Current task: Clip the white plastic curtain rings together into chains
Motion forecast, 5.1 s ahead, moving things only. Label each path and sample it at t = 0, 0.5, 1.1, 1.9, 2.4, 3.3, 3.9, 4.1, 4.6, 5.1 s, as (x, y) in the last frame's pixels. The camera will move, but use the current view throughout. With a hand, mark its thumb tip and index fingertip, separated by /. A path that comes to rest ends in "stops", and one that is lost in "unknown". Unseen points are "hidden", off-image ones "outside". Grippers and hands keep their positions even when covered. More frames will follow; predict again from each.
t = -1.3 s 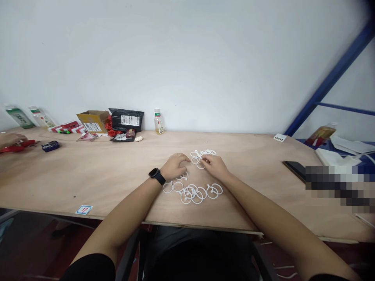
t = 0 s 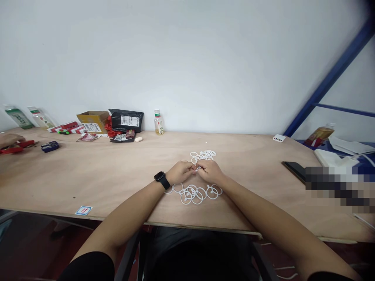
white plastic curtain ring: hidden (178, 176) (192, 169) (193, 170) (194, 165) hidden hidden hidden hidden hidden
white plastic curtain ring: (216, 190) (216, 190) (216, 190) (216, 190) (216, 190) (206, 179) (198, 168) (197, 166) (194, 168) (204, 166)
white plastic curtain ring: (212, 193) (212, 193) (212, 193) (212, 193) (212, 193) (207, 185) (204, 184) stops
white plastic curtain ring: (200, 194) (200, 194) (200, 194) (200, 194) (200, 194) (196, 180) hidden hidden hidden (194, 176)
white plastic curtain ring: (197, 197) (197, 197) (197, 197) (197, 197) (197, 197) (194, 187) stops
white plastic curtain ring: (186, 197) (186, 197) (186, 197) (186, 197) (186, 197) (188, 191) stops
left hand: (196, 171)/(197, 173) (177, 172)/(178, 171) (188, 164)/(192, 164) (190, 167)/(195, 168) (190, 165)/(192, 157) (201, 194)/(202, 166) (199, 170)/(198, 171) (196, 164)/(198, 166) (190, 165)/(194, 167) (190, 170)/(194, 169)
right hand: (199, 169)/(198, 172) (206, 159)/(204, 153) (195, 167)/(192, 167) (194, 168)/(193, 170) (197, 163)/(193, 164) (204, 186)/(204, 182) (199, 164)/(201, 168) (199, 163)/(201, 167) (194, 168)/(197, 172) (204, 163)/(205, 162)

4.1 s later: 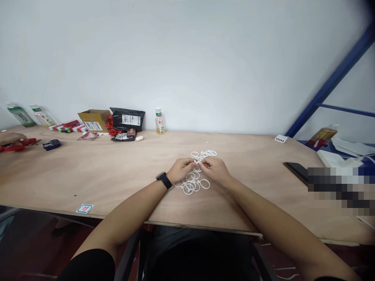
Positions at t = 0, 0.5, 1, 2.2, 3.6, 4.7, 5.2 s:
white plastic curtain ring: (205, 183) (205, 183) (205, 183) (194, 168) hidden hidden hidden
white plastic curtain ring: hidden hidden (195, 176) hidden (195, 170) (195, 167) (204, 167)
left hand: (197, 164)/(199, 166) (191, 165)/(195, 167) (190, 170)/(195, 168) (190, 166)/(196, 166) (190, 170)/(197, 167) (190, 168)/(196, 166) (189, 165)/(194, 160)

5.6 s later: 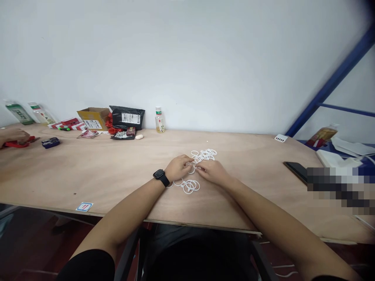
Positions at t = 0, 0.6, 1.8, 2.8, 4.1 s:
white plastic curtain ring: (191, 184) (191, 184) (192, 181) (197, 170) hidden
left hand: (191, 165)/(195, 162) (197, 166)/(195, 166) (190, 157)/(191, 159) (199, 169)/(197, 170) (190, 159)/(192, 162)
right hand: (197, 169)/(196, 169) (199, 165)/(196, 166) (189, 182)/(189, 182) (201, 168)/(198, 171) (190, 181)/(187, 182)

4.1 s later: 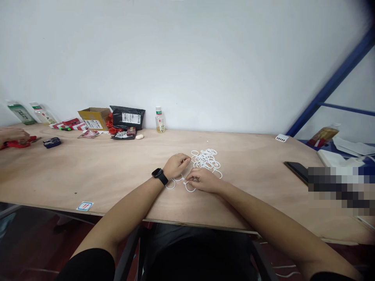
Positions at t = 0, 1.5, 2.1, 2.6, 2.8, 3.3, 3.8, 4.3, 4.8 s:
white plastic curtain ring: (179, 177) (179, 177) (179, 177) (179, 177) (179, 177) (179, 177) (182, 175) (194, 168) (195, 168)
white plastic curtain ring: (194, 182) (198, 165) hidden hidden hidden hidden hidden hidden hidden
white plastic curtain ring: (190, 186) (190, 186) (194, 179) (194, 169) (194, 170) (194, 165) hidden hidden hidden
left hand: (190, 159)/(192, 162) (190, 164)/(194, 158) (190, 164)/(195, 163) (190, 168)/(198, 166) (189, 166)/(196, 166) (186, 166)/(195, 160) (182, 172)/(183, 171) (191, 166)/(192, 165) (196, 168)/(193, 169)
right hand: (190, 181)/(187, 182) (199, 164)/(196, 165) (198, 174)/(196, 176) (197, 167)/(195, 169) (195, 168)/(193, 169) (196, 166)/(194, 168) (196, 166)/(195, 164) (197, 165)/(194, 166) (199, 168)/(193, 167)

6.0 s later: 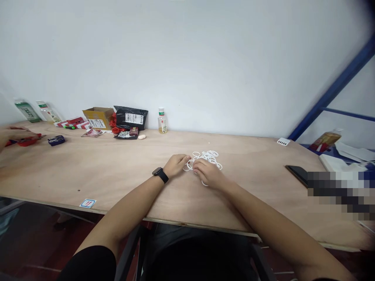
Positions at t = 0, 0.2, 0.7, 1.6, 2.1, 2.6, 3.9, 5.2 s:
white plastic curtain ring: (187, 166) (190, 166) (197, 164) (198, 168) hidden hidden hidden hidden
left hand: (191, 158)/(192, 163) (194, 159)/(196, 161) (196, 166)/(196, 166) (196, 169)/(196, 170) (195, 170)/(190, 169) (196, 168)/(189, 156) (187, 166)/(189, 168) (195, 163)/(193, 164)
right hand: (195, 170)/(191, 171) (198, 167)/(194, 168) (201, 163)/(197, 160) (204, 166)/(198, 167) (205, 154)/(202, 147) (191, 160)/(189, 156) (195, 168)/(191, 168) (196, 162)/(192, 163)

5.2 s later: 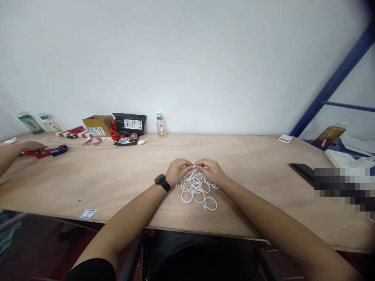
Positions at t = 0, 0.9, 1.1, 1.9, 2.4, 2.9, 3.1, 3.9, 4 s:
white plastic curtain ring: (194, 167) (213, 149) (213, 151) (213, 156) (213, 156) (213, 156) (213, 156) hidden hidden
white plastic curtain ring: hidden hidden (205, 165) (204, 165) (202, 166) (195, 166) (195, 164) (207, 160) hidden
left hand: (195, 166)/(194, 168) (194, 174)/(197, 172) (192, 173)/(196, 172) (192, 172)/(195, 172) (194, 172)/(195, 171) (195, 167)/(194, 164) (195, 166)/(195, 166) (195, 168)/(196, 165) (195, 170)/(196, 167)
right hand: (197, 166)/(193, 166) (213, 154)/(208, 151) (212, 158)/(208, 151) (206, 167)/(202, 166) (203, 168)/(202, 170) (196, 165)/(194, 166) (196, 165)/(195, 163) (203, 158)/(200, 158) (208, 157)/(205, 155)

